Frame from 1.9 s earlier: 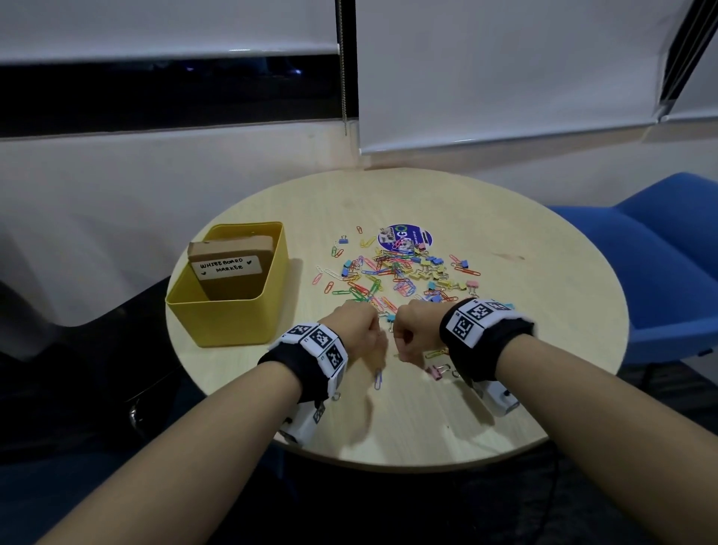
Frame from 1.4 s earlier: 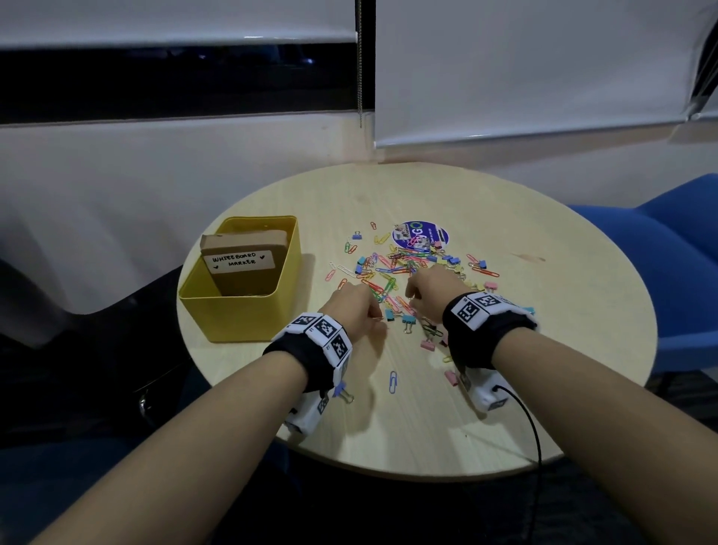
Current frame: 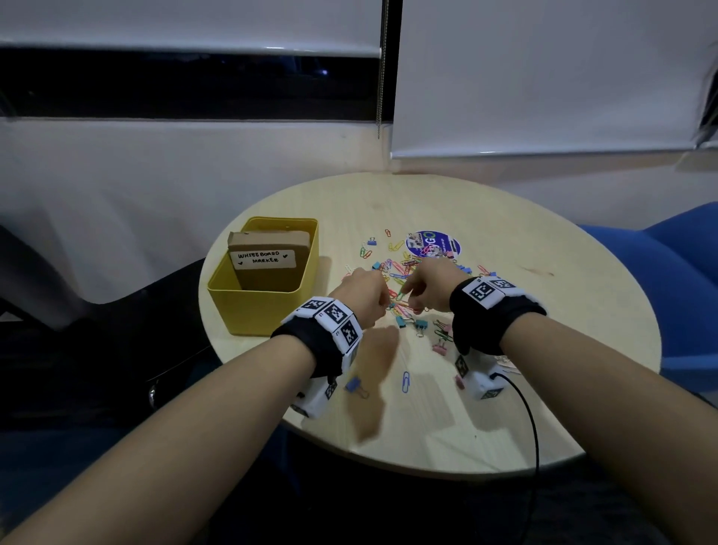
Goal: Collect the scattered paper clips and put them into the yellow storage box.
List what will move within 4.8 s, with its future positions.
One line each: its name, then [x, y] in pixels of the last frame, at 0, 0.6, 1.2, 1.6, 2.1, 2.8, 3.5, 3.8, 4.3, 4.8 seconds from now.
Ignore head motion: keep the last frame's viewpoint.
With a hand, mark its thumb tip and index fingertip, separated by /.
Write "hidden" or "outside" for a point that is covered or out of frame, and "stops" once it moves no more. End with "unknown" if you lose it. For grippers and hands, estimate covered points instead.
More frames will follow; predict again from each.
orange-red paper clip: [399, 300] [304, 254] hidden hidden hidden hidden hidden hidden hidden hidden
green paper clip: hidden hidden hidden hidden hidden [386, 312] [383, 309] [383, 308] [379, 313] [371, 318]
left hand: [380, 306]/[385, 304] [290, 250]/[288, 249] [254, 254]/[259, 249] [327, 257]/[335, 261] [378, 304]/[384, 302] [374, 301]/[383, 304] [378, 302]/[370, 310] [377, 301]/[376, 302] [381, 326]/[377, 309] [363, 322]/[373, 315]
right hand: [411, 303]/[403, 292] [319, 257]/[308, 252] [281, 248]/[275, 230] [372, 257]/[359, 252] [406, 302]/[406, 307] [406, 311]/[399, 311] [405, 301]/[407, 305] [403, 295]/[396, 289] [401, 310]/[388, 307] [384, 314]/[374, 308]

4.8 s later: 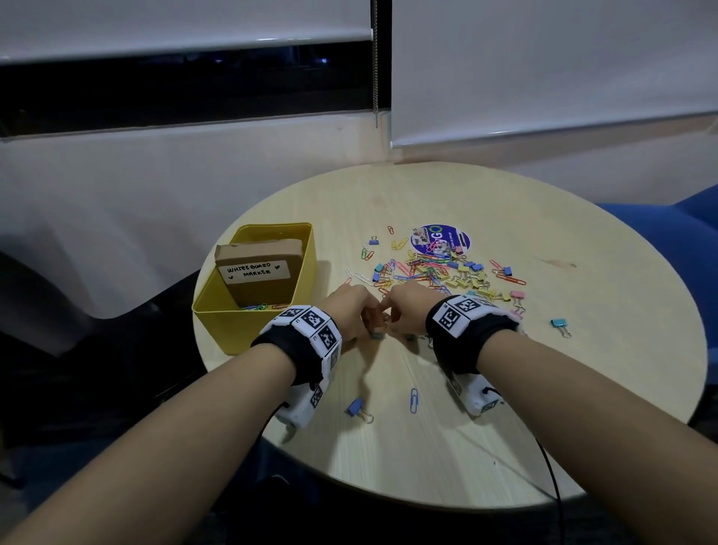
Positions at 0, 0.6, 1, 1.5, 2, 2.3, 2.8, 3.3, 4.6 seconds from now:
light blue paper clip: [378, 335] [375, 325] [380, 325] [371, 318] [363, 298] [303, 273] hidden hidden hidden
green paper clip: [373, 328] [363, 335] [361, 357] [361, 357] [361, 357] [361, 357] [361, 357] [361, 357] hidden
left hand: [365, 333]/[375, 325] [365, 324]/[368, 321] [368, 323]/[367, 322] [366, 329]/[364, 323] [357, 298]/[357, 302] [298, 274]/[295, 277] [246, 281]/[249, 270] [362, 343]/[354, 333] [359, 298]/[363, 295]
right hand: [387, 323]/[376, 316] [394, 317]/[389, 320] [392, 314]/[391, 316] [374, 324]/[381, 324] [369, 303]/[368, 300] [324, 277]/[325, 269] [264, 259]/[269, 256] [379, 319]/[382, 307] [393, 292]/[402, 299]

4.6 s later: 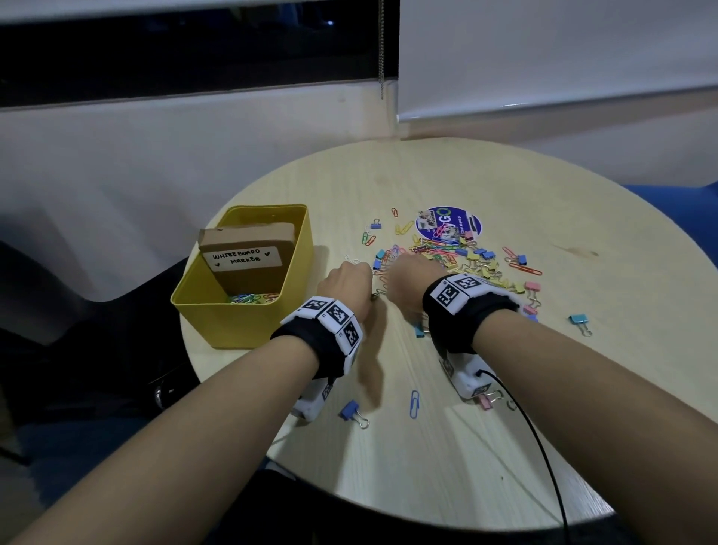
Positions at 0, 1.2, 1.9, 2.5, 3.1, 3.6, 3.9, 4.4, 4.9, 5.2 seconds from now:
green paper clip: hidden [367, 317] [321, 265] hidden hidden hidden hidden hidden hidden hidden
green paper clip: hidden [383, 298] [325, 269] hidden hidden hidden hidden hidden hidden hidden
small red paper clip: [364, 285] [364, 285] [364, 285] [364, 285] [364, 285] [364, 285] [364, 285] [364, 285] [373, 293] [378, 298]
pink paper clip: hidden hidden [403, 306] [403, 306] [403, 306] [403, 306] [403, 306] [403, 306] [408, 319] [411, 319]
left hand: [357, 288]/[362, 285] [353, 312]/[354, 305] [313, 266]/[316, 270] [223, 259]/[223, 246] [348, 272]/[354, 276] [373, 294]/[376, 281] [372, 286]/[373, 279] [355, 290]/[353, 276] [380, 293]/[381, 291] [382, 298]/[392, 298]
right hand: [395, 282]/[405, 290] [395, 295]/[395, 300] [336, 260]/[329, 266] [263, 254]/[253, 237] [407, 265]/[386, 265] [425, 318]/[420, 305] [423, 307]/[423, 306] [411, 315]/[402, 294] [419, 313]/[413, 313] [418, 312]/[418, 310]

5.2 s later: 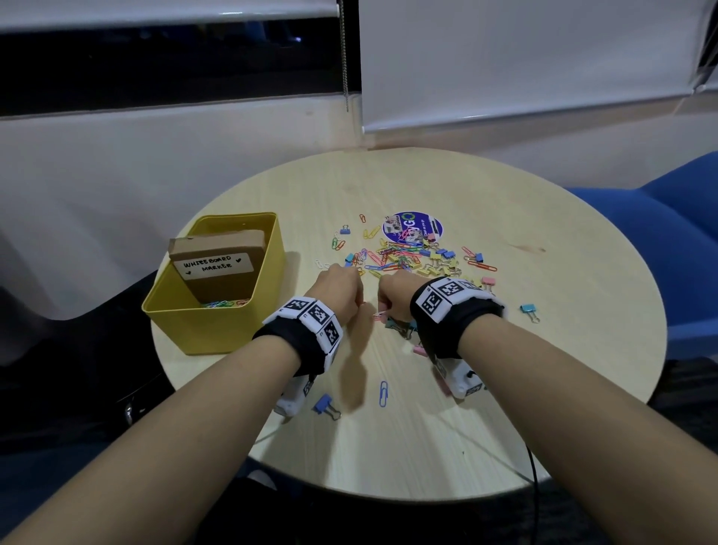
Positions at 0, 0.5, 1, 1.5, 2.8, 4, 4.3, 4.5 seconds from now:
small red paper clip: [348, 299] [357, 306] [346, 299] [333, 291] hidden hidden hidden hidden
pink paper clip: [379, 317] [379, 313] [387, 307] [341, 272] hidden hidden hidden hidden
left hand: [351, 298]/[361, 298] [352, 299]/[359, 300] [347, 302]/[360, 302] [322, 284]/[333, 280] [323, 295]/[341, 301] [386, 311]/[394, 306] [394, 317]/[405, 315] [393, 318]/[398, 322]
right hand: [385, 309]/[386, 308] [384, 310]/[384, 312] [389, 305]/[389, 302] [343, 282]/[343, 278] [372, 290]/[369, 289] [432, 331]/[443, 329] [437, 336]/[450, 333] [441, 335]/[451, 337]

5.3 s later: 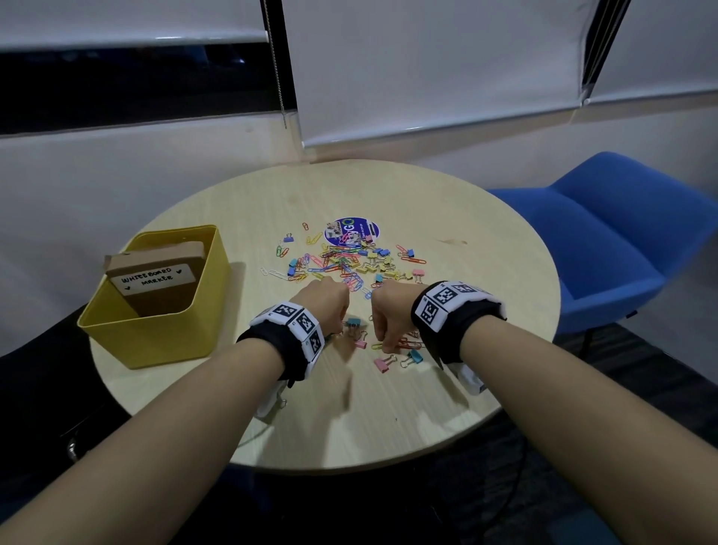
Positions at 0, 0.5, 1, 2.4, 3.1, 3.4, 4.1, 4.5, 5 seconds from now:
large red paper clip: [397, 337] [393, 331] [358, 310] hidden hidden hidden hidden hidden hidden
orange paper clip: hidden hidden hidden hidden hidden hidden [309, 297] [315, 298] [304, 282]
left hand: [335, 321]/[337, 317] [335, 322]/[340, 319] [327, 296]/[334, 295] [164, 254]/[181, 253] [279, 287]/[285, 281] [273, 285]/[272, 278] [294, 293]/[298, 289] [300, 303]/[294, 297] [296, 308]/[287, 301]
right hand: [382, 348]/[383, 338] [374, 316]/[378, 319] [364, 293]/[359, 294] [201, 271]/[195, 263] [342, 276]/[331, 277] [309, 279]/[298, 275] [322, 294]/[316, 292] [329, 287]/[328, 290] [308, 279]/[310, 282]

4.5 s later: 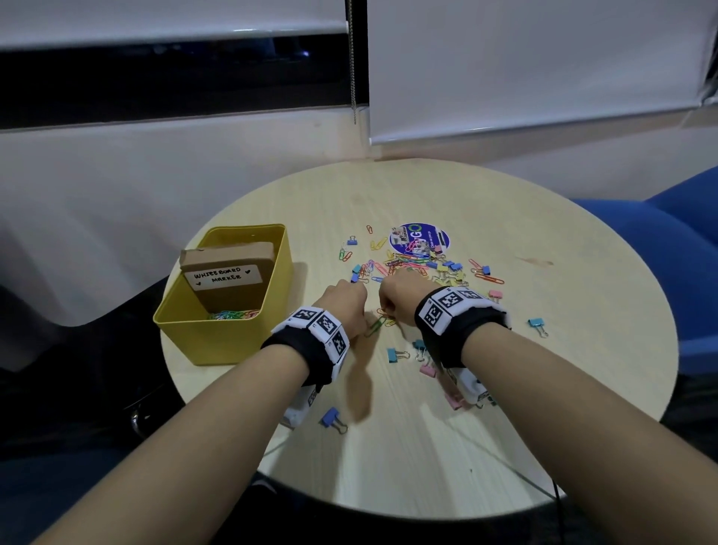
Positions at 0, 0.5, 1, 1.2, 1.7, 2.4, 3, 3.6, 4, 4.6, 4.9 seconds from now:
orange paper clip: [381, 312] [371, 295] [291, 267] [240, 272] hidden hidden hidden hidden hidden hidden hidden
large green paper clip: [375, 327] [375, 327] [375, 327] [375, 327] [375, 327] [375, 327] [391, 327] [394, 326] [389, 326] [379, 333] [377, 330]
yellow paper clip: [389, 321] [389, 321] [389, 321] [389, 321] [389, 321] [389, 321] [396, 307] hidden hidden hidden hidden
left hand: [364, 315]/[356, 307] [361, 322]/[351, 311] [272, 276]/[271, 272] [229, 282]/[224, 279] [238, 266]/[241, 263] [350, 290]/[357, 290] [381, 326]/[381, 324] [379, 316]/[388, 319] [370, 315]/[376, 319] [365, 323]/[377, 324] [361, 323]/[376, 324]
right hand: [396, 302]/[398, 306] [376, 292]/[378, 295] [295, 267]/[300, 273] [245, 270]/[248, 271] [255, 261]/[256, 264] [410, 273]/[405, 281] [397, 311]/[413, 318] [405, 314]/[403, 318] [404, 306]/[405, 314] [394, 328]/[391, 327] [396, 320]/[393, 324]

